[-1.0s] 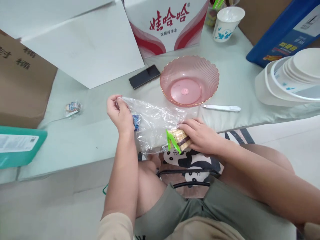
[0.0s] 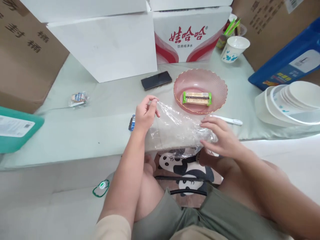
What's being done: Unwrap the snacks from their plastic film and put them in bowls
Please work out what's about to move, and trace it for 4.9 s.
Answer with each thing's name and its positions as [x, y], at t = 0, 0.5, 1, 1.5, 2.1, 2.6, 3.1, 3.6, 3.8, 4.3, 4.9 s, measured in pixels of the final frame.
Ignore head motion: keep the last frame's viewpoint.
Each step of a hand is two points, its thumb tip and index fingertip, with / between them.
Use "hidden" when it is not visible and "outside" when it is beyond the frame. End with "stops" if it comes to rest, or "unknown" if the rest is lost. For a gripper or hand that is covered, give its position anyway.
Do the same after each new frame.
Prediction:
clear plastic film: [176, 131] [199, 132] [208, 130] [207, 133] [193, 129] [191, 123] [194, 126] [195, 153] [195, 132] [194, 120] [195, 136]
left hand: [159, 98]/[158, 102] [168, 111]/[160, 100] [182, 115]/[175, 114] [172, 115]/[165, 118] [174, 117]/[170, 114] [172, 125]/[168, 102] [171, 129]/[168, 103] [173, 137]/[176, 107] [172, 117]/[169, 100] [190, 124]/[184, 122] [184, 124]/[185, 125]
right hand: [201, 134]/[198, 122] [232, 121]/[232, 121] [229, 129]/[231, 125] [244, 117]/[243, 121] [221, 128]/[219, 128] [213, 134]/[209, 127] [222, 135]/[222, 137] [194, 146]/[192, 143] [200, 133]/[200, 131] [206, 124]/[199, 121] [213, 123]/[205, 126]

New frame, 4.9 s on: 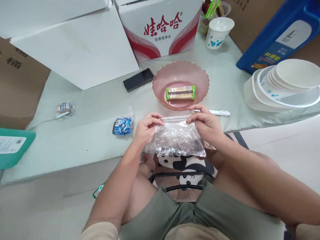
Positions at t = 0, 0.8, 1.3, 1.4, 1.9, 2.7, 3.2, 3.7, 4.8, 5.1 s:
clear plastic film: [176, 136] [181, 130] [181, 129] [180, 128] [172, 122] [176, 119] [183, 121] [182, 122] [202, 81] [201, 78]
white paper bowl with blue print: [297, 75] [303, 70] [296, 72] [298, 71] [242, 67] [206, 80] stops
pink scalloped plastic bowl: [181, 85] [181, 85] [181, 85] [180, 84] [166, 82] [162, 80] stops
left hand: [163, 125]/[164, 126] [176, 123]/[165, 110] [177, 119]/[173, 102] [175, 119]/[174, 105] [163, 112]/[160, 102] [174, 119]/[168, 105] [166, 112]/[167, 114] [170, 121]/[169, 109] [178, 119]/[179, 117] [173, 114]/[176, 117]
right hand: [194, 120]/[186, 124] [273, 85]/[271, 80] [288, 87]/[286, 86] [293, 88]/[291, 85] [258, 85]/[249, 85] [184, 121]/[184, 121] [198, 116]/[192, 116] [185, 126]/[187, 128] [205, 83]/[202, 84] [206, 78]/[202, 84]

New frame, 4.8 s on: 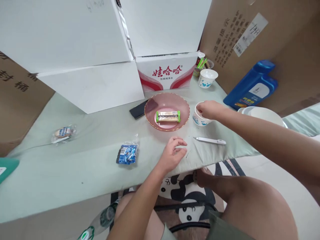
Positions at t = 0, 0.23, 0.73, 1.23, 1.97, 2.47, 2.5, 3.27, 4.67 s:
blue snack packets: [127, 155] [127, 155] [129, 150] [152, 156] [179, 156] [168, 148] [168, 148] [167, 144] [177, 149]
clear plastic film: [129, 151] [129, 151] [132, 147] [155, 151] [180, 154] [170, 145] [170, 145] [170, 144] [181, 148]
white utility knife: [210, 141] [210, 141] [211, 142] [193, 147] [195, 152] [194, 143] [194, 142] [182, 149] [206, 142]
left hand: [186, 148]/[186, 146] [183, 144]/[185, 147] [138, 152]/[129, 141] [158, 165]/[153, 143] [185, 165]/[177, 140] [175, 154]/[170, 139] [174, 153]/[169, 139] [173, 152]/[165, 137] [186, 158]/[171, 135]
right hand: [204, 114]/[201, 115] [206, 112]/[203, 116] [215, 147]/[214, 141] [177, 159]/[185, 160] [181, 156]/[175, 151] unknown

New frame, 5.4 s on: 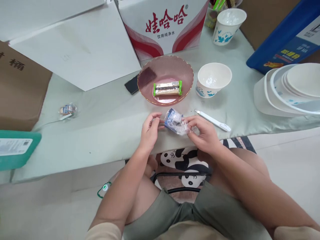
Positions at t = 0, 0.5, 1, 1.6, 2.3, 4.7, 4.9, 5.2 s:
blue snack packets: [174, 121] [170, 126] [167, 125] [168, 125] [161, 127] [180, 77] [168, 92] [168, 92]
clear plastic film: [177, 123] [176, 133] [173, 127] [171, 129] [156, 141] [142, 136] [140, 134] [148, 133]
left hand: [160, 118]/[161, 115] [171, 130]/[170, 120] [146, 122]/[146, 122] [156, 128]/[157, 131] [149, 127]/[148, 127] [125, 115]/[123, 117] [120, 110]/[120, 116] [121, 107]/[121, 112]
right hand: [187, 130]/[188, 133] [190, 147]/[188, 152] [198, 132]/[195, 135] [186, 125]/[182, 128] [165, 136]/[158, 132] [173, 79]/[176, 59] [158, 116]/[158, 94] [166, 123]/[168, 124]

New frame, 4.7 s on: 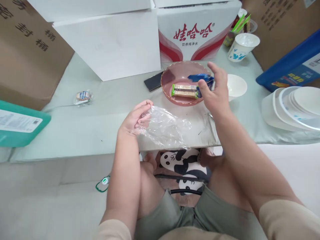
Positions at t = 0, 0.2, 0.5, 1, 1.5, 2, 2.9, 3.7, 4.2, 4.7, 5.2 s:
blue snack packets: [202, 80] [188, 92] stops
clear plastic film: [165, 127] [163, 125] [170, 125] [190, 126] [188, 118] [179, 115] [185, 113] [189, 121] [189, 122] [187, 125] [185, 134]
left hand: [153, 104]/[150, 107] [148, 99]/[148, 105] [150, 97]/[148, 102] [166, 114]/[157, 113] [158, 94]/[158, 105] [141, 88]/[146, 101] [156, 111]/[154, 110] [149, 95]/[152, 106] [159, 115]/[156, 103] [163, 117]/[164, 100] [161, 103]/[161, 97]
right hand: [204, 78]/[209, 63] [186, 109]/[187, 90] [189, 117]/[190, 120] [221, 106]/[220, 115] [228, 101]/[225, 105] [211, 114]/[210, 113] [225, 113]/[220, 115] [226, 118]/[224, 121] [228, 120]/[224, 125] [224, 111]/[226, 108] [187, 127]/[190, 125]

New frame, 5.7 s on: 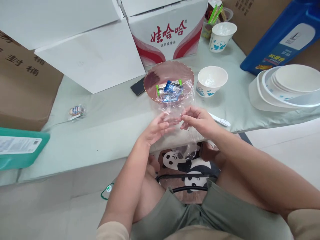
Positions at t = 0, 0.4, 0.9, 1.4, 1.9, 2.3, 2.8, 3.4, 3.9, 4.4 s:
clear plastic film: [178, 117] [179, 121] [176, 123] [176, 132] [180, 132] [181, 128] [180, 128] [182, 121] [178, 119] [178, 126]
left hand: [172, 124]/[172, 113] [157, 112]/[155, 114] [172, 117]/[170, 119] [167, 125]/[163, 109] [168, 126]/[160, 108] [170, 129]/[167, 118] [164, 123]/[164, 123] [173, 123]/[168, 122] [172, 123]/[170, 120] [164, 120]/[164, 122]
right hand: [178, 119]/[182, 116] [180, 121]/[185, 118] [181, 121]/[182, 117] [184, 129]/[185, 111] [190, 118]/[193, 108] [192, 120]/[190, 113] [193, 121]/[190, 111] [191, 110]/[196, 104] [183, 122]/[183, 118] [190, 115]/[189, 127]

